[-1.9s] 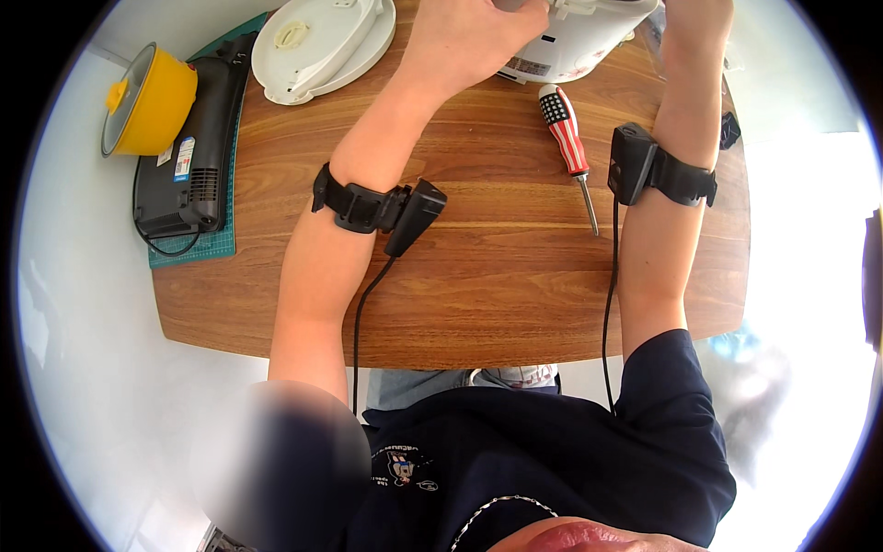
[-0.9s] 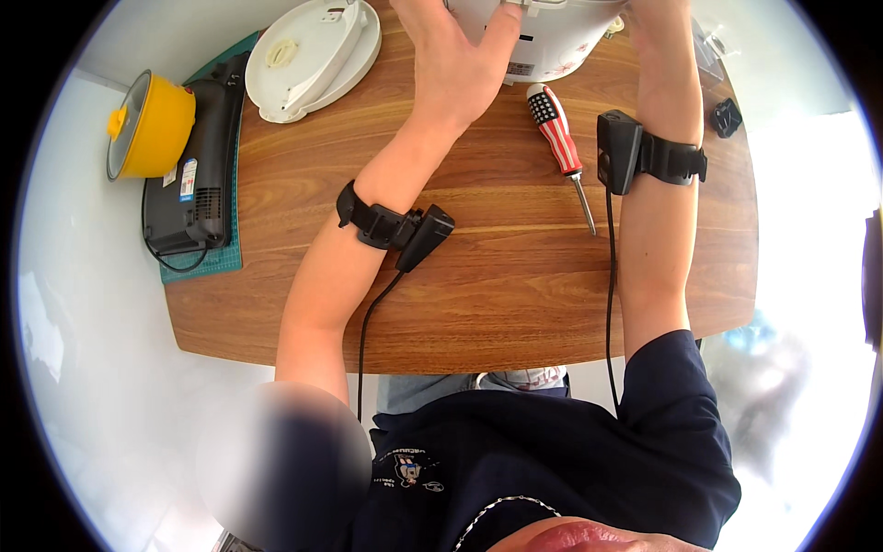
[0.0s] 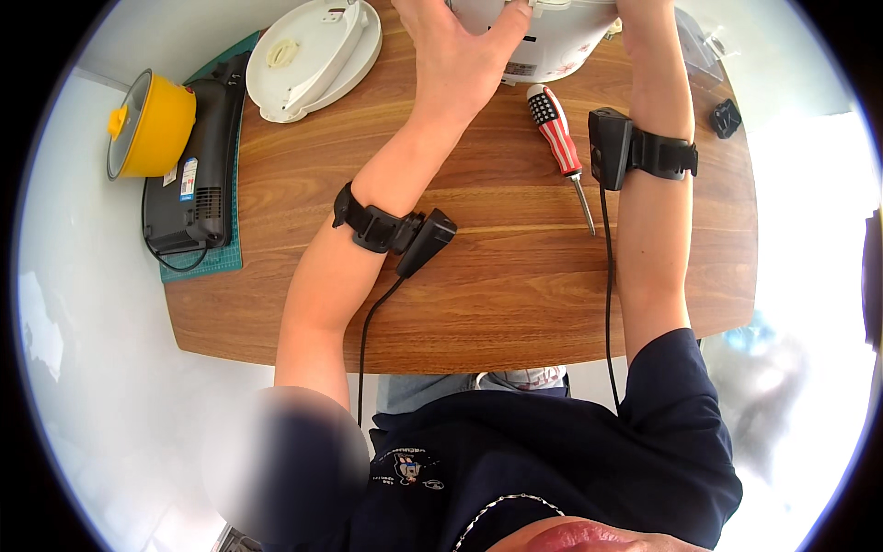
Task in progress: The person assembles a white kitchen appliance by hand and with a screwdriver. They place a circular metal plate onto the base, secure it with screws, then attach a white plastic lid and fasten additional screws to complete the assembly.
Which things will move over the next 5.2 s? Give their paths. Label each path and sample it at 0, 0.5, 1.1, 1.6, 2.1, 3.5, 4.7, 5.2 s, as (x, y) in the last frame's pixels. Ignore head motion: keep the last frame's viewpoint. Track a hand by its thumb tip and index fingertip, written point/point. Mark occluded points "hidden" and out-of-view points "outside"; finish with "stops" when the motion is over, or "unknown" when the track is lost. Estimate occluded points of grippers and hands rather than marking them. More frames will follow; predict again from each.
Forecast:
cream rubber vent ring: (614, 28) (614, 28) (614, 28) (614, 28) (614, 28) hidden outside outside
left hand: (515, 9)/outside (519, 12)/outside (538, 35)/outside (526, 42)/outside (475, 42)/outside (363, 100)/(343, 78) (364, 96)/(342, 76) (372, 108)/(347, 79)
right hand: outside outside outside outside outside (593, 22)/(601, 9) outside outside

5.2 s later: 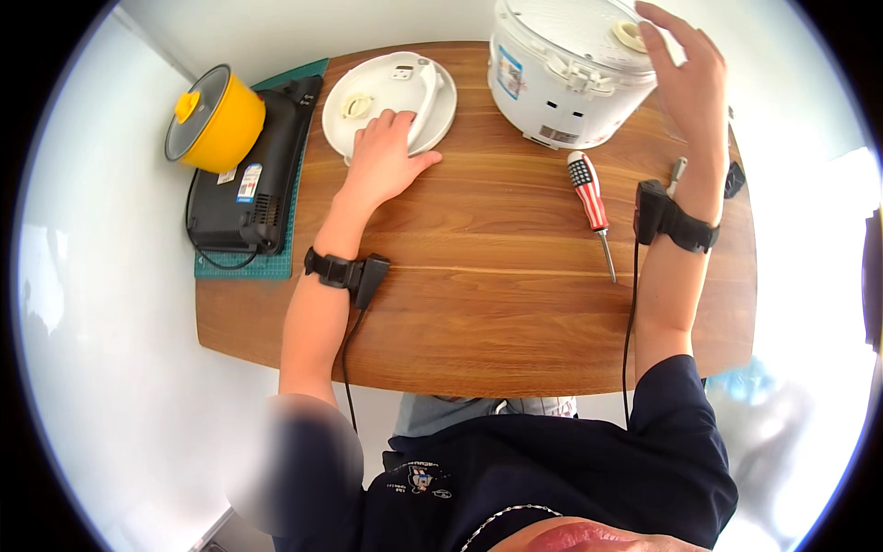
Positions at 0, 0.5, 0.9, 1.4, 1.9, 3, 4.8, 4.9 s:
round white plastic lid: (389, 106) (389, 106) (389, 106) (389, 106) (389, 106) (424, 115) (402, 141) (404, 140)
curved white plastic handle: (422, 109) (422, 109) (422, 109) (422, 109) (413, 106) (262, 125) hidden hidden
left hand: (432, 151)/(412, 120) (430, 151)/(413, 123) (431, 152)/(415, 122) (432, 150)/(417, 122) (428, 147)/(412, 120) (273, 128)/(294, 116) (383, 161)/(413, 138) (383, 161)/(413, 138)
right hand: (647, 27)/(645, 12) (689, 30)/(680, 16) (639, 36)/(644, 36) (647, 33)/(640, 26) (495, 125)/(486, 110) (493, 128)/(483, 113) (472, 124)/(468, 123) (473, 125)/(468, 123)

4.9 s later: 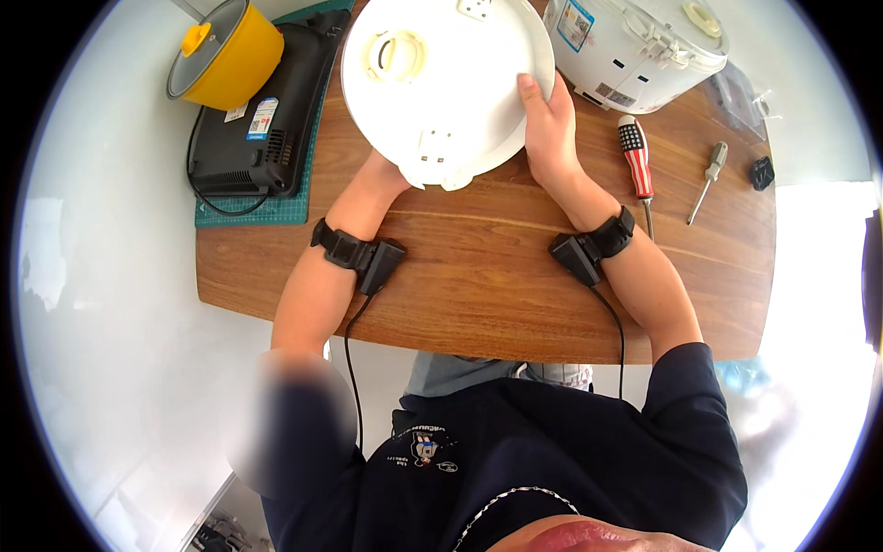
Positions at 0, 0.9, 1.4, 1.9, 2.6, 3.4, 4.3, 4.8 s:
round white plastic lid: (448, 79) (452, 76) (466, 82) (464, 91) (439, 99) (478, 136) (496, 147) (496, 149)
left hand: (422, 99)/(455, 79) (386, 89)/(443, 71) (344, 72)/(421, 45) (376, 87)/(412, 67) (359, 81)/(397, 68) (406, 99)/(445, 99) (429, 112)/(472, 118) (430, 115)/(471, 117)
right hand: (525, 72)/(516, 70) (527, 72)/(519, 70) (540, 69)/(532, 65) (539, 73)/(535, 71) (689, 125)/(693, 125) (683, 82)/(685, 79) (538, 98)/(535, 88) (534, 100)/(531, 87)

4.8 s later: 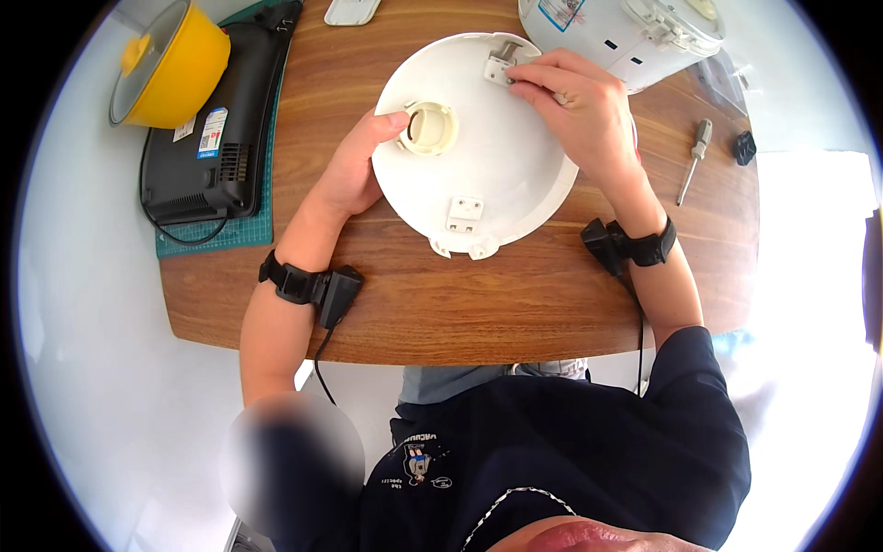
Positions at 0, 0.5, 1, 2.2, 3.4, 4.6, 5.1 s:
American flag screwdriver: (636, 142) (636, 142) (636, 142) (755, 98) (594, 54) (576, 54) (600, 62)
small metal screw: (508, 80) (507, 82) (496, 73) (494, 77) (528, 91) (517, 89) (521, 78)
left hand: (401, 112)/(447, 108) (396, 116)/(441, 107) (380, 102)/(430, 98) (375, 101)/(427, 97) stops
right hand: (522, 88)/(518, 73) (522, 87)/(521, 77) (614, 68)/(621, 63) unknown

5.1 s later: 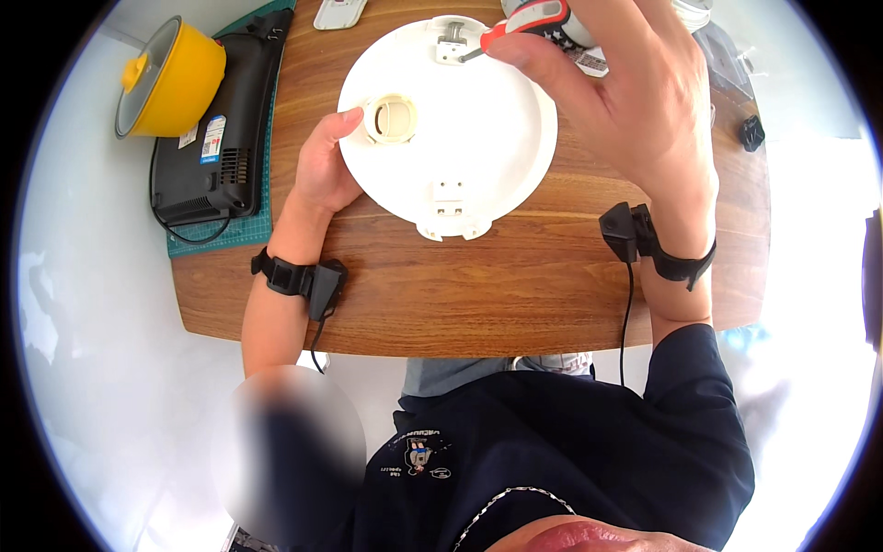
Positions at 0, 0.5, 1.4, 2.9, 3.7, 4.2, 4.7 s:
round white plastic lid: (447, 124) (423, 85) (369, 62) (382, 64) (379, 67) (372, 71) (380, 68)
American flag screwdriver: (521, 28) (488, 9) outside outside outside outside outside
small metal screw: (459, 59) (402, 21) (329, 1) outside (337, 3) (332, 11) (348, 5)
left hand: (352, 108)/(404, 95) (350, 116)/(376, 74) (374, 138)/(318, 69) (380, 134)/(329, 65) (375, 138)/(324, 70) (376, 147)/(317, 77) (386, 149)/(325, 79)
right hand: (539, 42)/outside (526, 17)/outside outside (548, 6)/outside outside outside outside

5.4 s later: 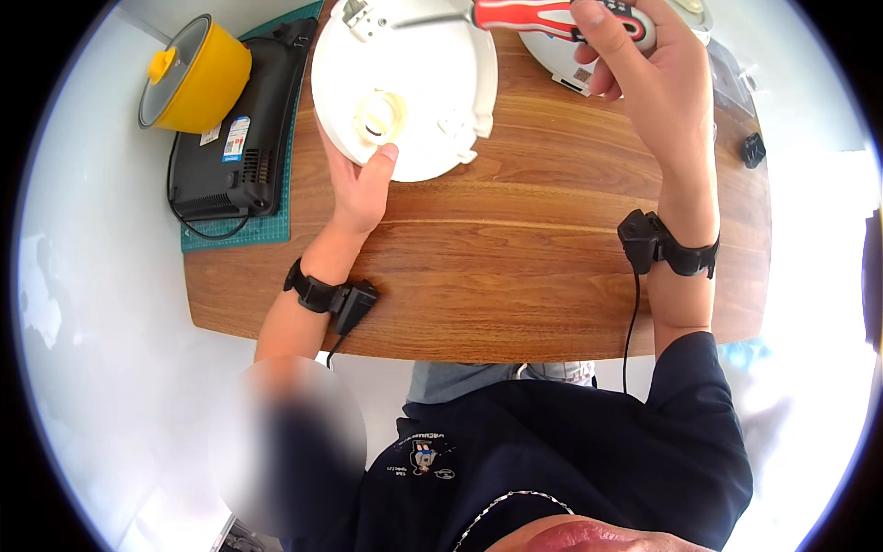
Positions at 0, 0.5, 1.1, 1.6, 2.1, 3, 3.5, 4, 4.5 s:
round white plastic lid: (404, 83) (424, 89) (433, 93) (432, 96) (435, 97) (441, 96) (442, 100) stops
American flag screwdriver: (517, 15) (739, 29) (744, 89) (685, 53) (681, 68) (655, 133) (518, 119) (514, 119) (510, 118)
small metal screw: (382, 22) (407, 32) (421, 42) (422, 42) (425, 41) (433, 38) hidden hidden hidden
left hand: (388, 146)/(347, 80) (345, 104)/(375, 78) (357, 100)/(384, 77) (354, 103)/(381, 81) (359, 103)/(386, 81) (373, 106)/(403, 79) (379, 107)/(410, 86) (387, 114)/(414, 88) (389, 115)/(416, 91)

